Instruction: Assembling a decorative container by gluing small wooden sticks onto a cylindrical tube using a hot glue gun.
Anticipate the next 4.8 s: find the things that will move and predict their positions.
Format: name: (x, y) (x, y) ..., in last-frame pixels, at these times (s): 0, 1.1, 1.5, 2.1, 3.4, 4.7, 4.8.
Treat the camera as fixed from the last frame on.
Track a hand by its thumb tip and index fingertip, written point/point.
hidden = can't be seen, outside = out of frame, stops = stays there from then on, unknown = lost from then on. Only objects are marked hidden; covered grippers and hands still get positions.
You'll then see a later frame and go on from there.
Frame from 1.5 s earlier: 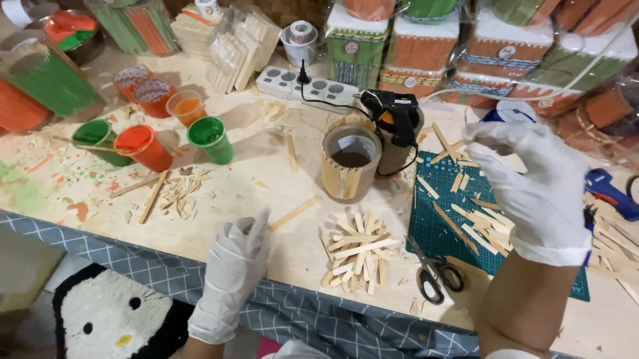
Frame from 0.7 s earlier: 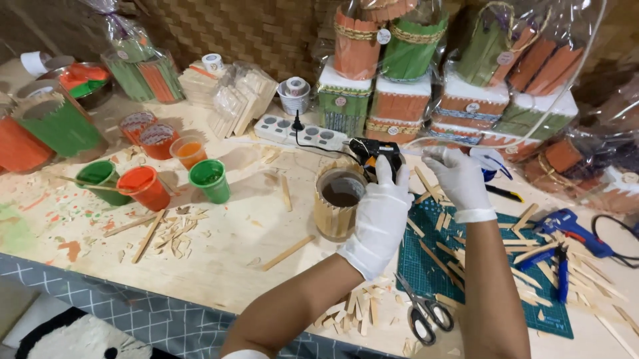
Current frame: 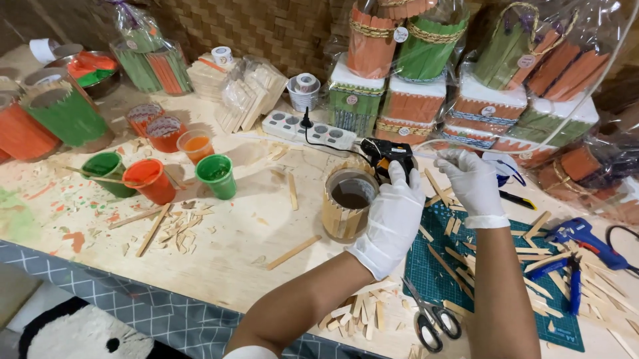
black hot glue gun: (389, 156) (390, 163) (390, 163) (400, 151) (377, 170) (382, 167) (386, 165)
pointed wooden craft stick: hidden hidden hidden (325, 226) (326, 176) (329, 187) (330, 185)
left hand: (418, 199)/(413, 172) (350, 291)/(342, 274) (338, 285)/(332, 280) (309, 259)/(316, 257) (315, 204)/(321, 206) (317, 219)/(326, 215) (317, 219)/(326, 214)
right hand: (434, 165)/(440, 153) (447, 174)/(449, 170) (423, 172)/(435, 178) (409, 172)/(421, 152) (404, 202)/(409, 171) (385, 196)/(408, 168) (387, 196)/(410, 169)

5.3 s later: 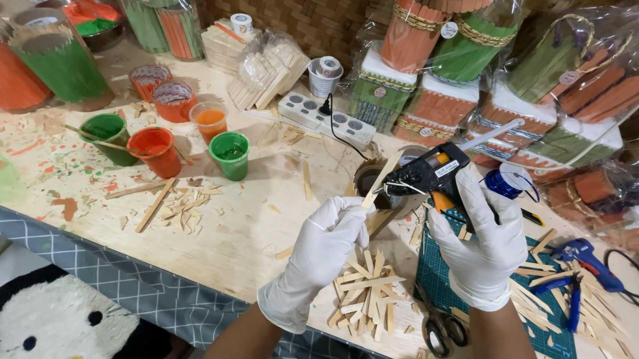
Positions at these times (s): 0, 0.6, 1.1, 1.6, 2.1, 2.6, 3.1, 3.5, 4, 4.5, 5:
black hot glue gun: (437, 172) (435, 170) (444, 163) (463, 144) (431, 158) (429, 159) (423, 155) (429, 159) stops
pointed wooden craft stick: (380, 181) (376, 182) (376, 186) (371, 193) (366, 212) (363, 215) (363, 216) (390, 238) (407, 261) (392, 231) (387, 226)
left hand: (362, 208)/(368, 213) (357, 208)/(362, 215) (359, 213)/(363, 220) (348, 222)/(356, 221) (344, 240)/(351, 241) (341, 245)/(346, 251) (343, 247)/(347, 254) (354, 258)/(361, 263) (368, 263)/(380, 261) (365, 247)/(335, 193) (379, 240)/(339, 195)
right hand: (435, 202)/(467, 180) (444, 198)/(465, 180) (449, 187)/(472, 172) (456, 171)/(487, 157) (437, 170)/(461, 153) (438, 175)/(454, 155) (418, 179)/(442, 153) (441, 224)/(441, 201) (444, 258)/(446, 248) (401, 227)/(401, 227) (399, 220)/(395, 215)

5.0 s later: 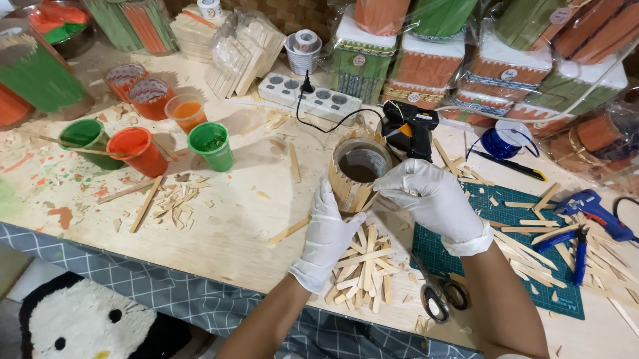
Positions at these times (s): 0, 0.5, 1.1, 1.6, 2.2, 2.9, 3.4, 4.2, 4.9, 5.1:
left hand: (369, 214)/(324, 174) (367, 212)/(323, 176) (368, 211)/(323, 176) (367, 211)/(323, 176) (375, 204)/(321, 170) (371, 203)/(321, 170) (369, 208)/(319, 170) (328, 217)/(301, 178) (349, 259)/(370, 260) (345, 246)/(357, 252)
right hand: (380, 192)/(375, 187) (378, 185)/(374, 185) (375, 189)/(373, 165) (374, 186)/(376, 163) (379, 188)/(374, 167) (372, 192)/(370, 179) (369, 193)/(369, 181) (391, 262)/(384, 235) (414, 208)/(409, 196) (438, 136)/(450, 134)

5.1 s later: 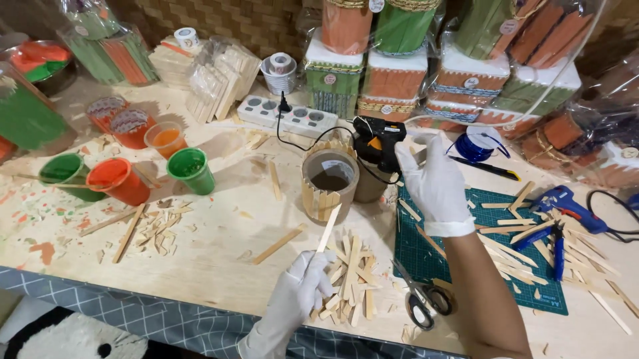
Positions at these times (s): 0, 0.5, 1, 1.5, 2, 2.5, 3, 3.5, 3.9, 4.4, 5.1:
black hot glue gun: (380, 138) (398, 125) (464, 87) (530, 95) (450, 148) (412, 181) (409, 184) (415, 165) (395, 130) (380, 133) (378, 141)
pointed wooden craft stick: (329, 228) (320, 224) (314, 210) (320, 203) (349, 169) (355, 171) (356, 171) (352, 175) (328, 183) (304, 189) (352, 209)
left hand: (322, 262)/(334, 266) (314, 254)/(326, 263) (304, 244)/(320, 248) (310, 238)/(327, 242) (336, 203)/(340, 211) (341, 204)/(344, 216) (343, 205)/(345, 218) (341, 209)/(343, 217) (317, 214)/(320, 223) (299, 219)/(300, 232) (330, 237)/(333, 252)
right hand: (400, 149)/(413, 145) (412, 146)/(413, 142) (468, 129)/(470, 118) (464, 145)/(489, 109) (436, 176)/(426, 163) (418, 195)/(411, 198) (413, 200)/(409, 199) (415, 181)/(416, 173) (402, 159)/(403, 115) (392, 152)/(388, 120) (382, 192)/(376, 168)

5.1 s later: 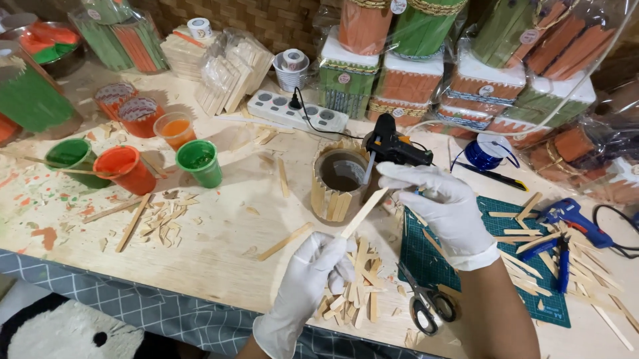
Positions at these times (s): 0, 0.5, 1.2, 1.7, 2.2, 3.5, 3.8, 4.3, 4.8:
pointed wooden craft stick: (363, 212) (371, 217) (352, 211) (350, 208) stops
left hand: (340, 240)/(342, 254) (339, 236)/(350, 242) (350, 226)/(304, 181) (351, 218)/(306, 177) stops
right hand: (396, 196)/(391, 172) (405, 204)/(405, 199) (365, 200)/(357, 199) (359, 197)/(354, 195) (348, 192)/(350, 180) (350, 192)/(356, 176) (352, 192)/(354, 184) stops

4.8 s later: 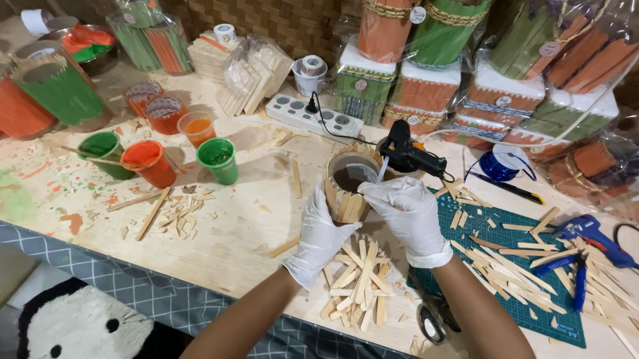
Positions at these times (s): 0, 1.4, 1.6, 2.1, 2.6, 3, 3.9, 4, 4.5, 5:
black hot glue gun: (406, 152) (406, 152) (406, 152) (406, 152) (406, 152) (406, 152) (414, 146) (430, 143) (424, 179) (390, 205)
pointed wooden craft stick: (359, 209) (348, 208) (345, 207) (344, 210) (344, 210) (344, 210) (344, 210) (344, 210) hidden hidden
pointed wooden craft stick: hidden hidden hidden (374, 247) (386, 233) (386, 231) (367, 212) (359, 209) (341, 199) (345, 201)
left hand: (365, 225)/(319, 180) (358, 222)/(316, 173) (352, 225)/(314, 173) (318, 213)/(301, 188) (357, 254)/(361, 257) (355, 244)/(332, 265) (342, 241)/(358, 244) (336, 238)/(354, 243) (324, 234)/(341, 232) (325, 237)/(338, 228)
right hand: (363, 194)/(364, 190) (373, 248)/(373, 237) (370, 254)/(371, 240) (374, 248)/(371, 240) (418, 216)/(414, 215) (419, 212)/(415, 213) (422, 165)/(428, 128) (439, 160)/(440, 131) (441, 189)/(426, 190) (406, 216)/(403, 215)

